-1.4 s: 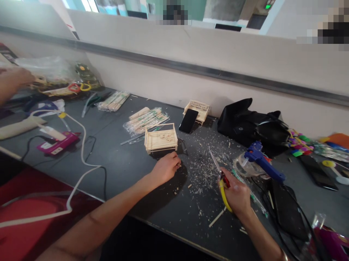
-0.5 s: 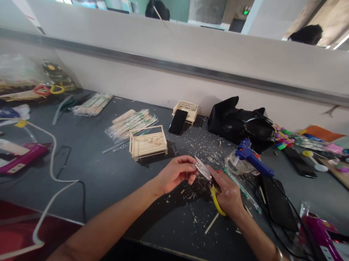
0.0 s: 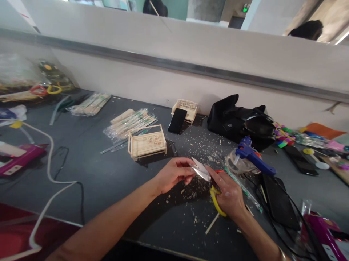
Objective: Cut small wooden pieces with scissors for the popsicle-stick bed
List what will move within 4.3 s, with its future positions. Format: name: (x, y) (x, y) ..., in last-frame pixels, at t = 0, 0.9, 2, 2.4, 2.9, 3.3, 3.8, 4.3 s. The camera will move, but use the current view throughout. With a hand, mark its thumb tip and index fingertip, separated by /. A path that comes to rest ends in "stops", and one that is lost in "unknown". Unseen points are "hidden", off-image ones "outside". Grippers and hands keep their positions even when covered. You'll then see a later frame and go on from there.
left hand: (198, 171)/(195, 170) (197, 181)/(198, 177) (199, 176)/(197, 177) (200, 176)/(197, 177) (200, 177)/(199, 177) (200, 178)/(197, 174) stops
right hand: (217, 183)/(205, 165) (212, 187)/(200, 171) (209, 188)/(199, 170) (210, 188)/(199, 171) (213, 189)/(199, 173) (213, 187)/(202, 169) (213, 188)/(201, 169) (214, 190)/(202, 171)

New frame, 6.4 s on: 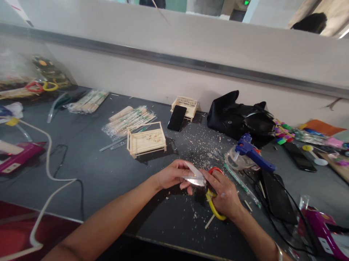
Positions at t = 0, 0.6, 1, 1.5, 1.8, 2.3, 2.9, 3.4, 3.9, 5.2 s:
red and yellow handled scissors: (207, 185) (207, 185) (206, 186) (209, 183) (217, 178) (217, 176) (216, 176) (215, 176) (209, 179) (208, 180)
small wooden piece: hidden hidden hidden hidden (194, 168) (194, 162) (190, 158) (192, 160) hidden hidden
left hand: (194, 175)/(197, 178) (193, 175)/(196, 178) (193, 175)/(196, 179) (194, 175)/(195, 174) (195, 168)/(193, 168) (195, 163)/(195, 161) (193, 160)/(194, 155) (194, 161)/(193, 158) (196, 170)/(194, 164) (196, 171)/(195, 164)
right hand: (212, 185)/(199, 170) (211, 187)/(197, 170) (212, 187)/(198, 174) (213, 183)/(202, 171) (215, 175)/(210, 166) (215, 174)/(210, 165) (213, 174)/(208, 165) (213, 176)/(208, 164) (214, 181)/(202, 165) (215, 184)/(202, 164)

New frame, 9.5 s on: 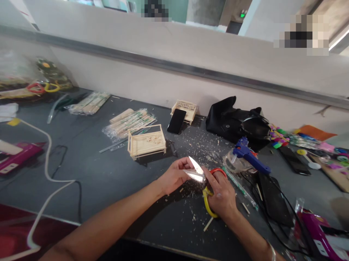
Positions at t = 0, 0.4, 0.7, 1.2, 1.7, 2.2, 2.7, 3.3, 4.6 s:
red and yellow handled scissors: (206, 183) (205, 182) (206, 183) (205, 183) (206, 183) (213, 179) (208, 181) stops

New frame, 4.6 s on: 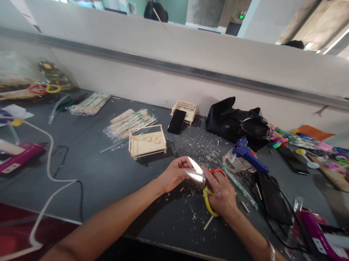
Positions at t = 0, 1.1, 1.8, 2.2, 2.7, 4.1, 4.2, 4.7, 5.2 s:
red and yellow handled scissors: (206, 182) (214, 176) (205, 181) (205, 181) (205, 183) (209, 177) (209, 177) (207, 180) (207, 181)
left hand: (197, 173)/(193, 167) (195, 165)/(191, 163) (195, 169)/(192, 164) (194, 171)/(193, 163) (195, 172)/(193, 164) (194, 164)/(190, 160) (195, 165)/(191, 161) (196, 170)/(191, 165) (196, 174)/(190, 166)

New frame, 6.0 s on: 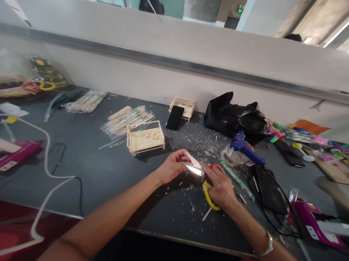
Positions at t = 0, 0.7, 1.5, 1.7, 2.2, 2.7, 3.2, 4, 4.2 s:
red and yellow handled scissors: (204, 177) (214, 169) (206, 174) stops
left hand: (193, 170)/(190, 160) (193, 163)/(192, 157) (192, 162)/(191, 157) (192, 163)/(192, 156) (192, 163)/(190, 155) (192, 167)/(190, 156) (191, 165)/(191, 156) stops
right hand: (209, 179)/(198, 163) (213, 169)/(209, 159) (209, 177)/(199, 162) (210, 177)/(199, 162) (211, 176)/(199, 161) (210, 174)/(198, 160) (211, 175)/(198, 158) (209, 175)/(197, 162) (210, 175)/(197, 162)

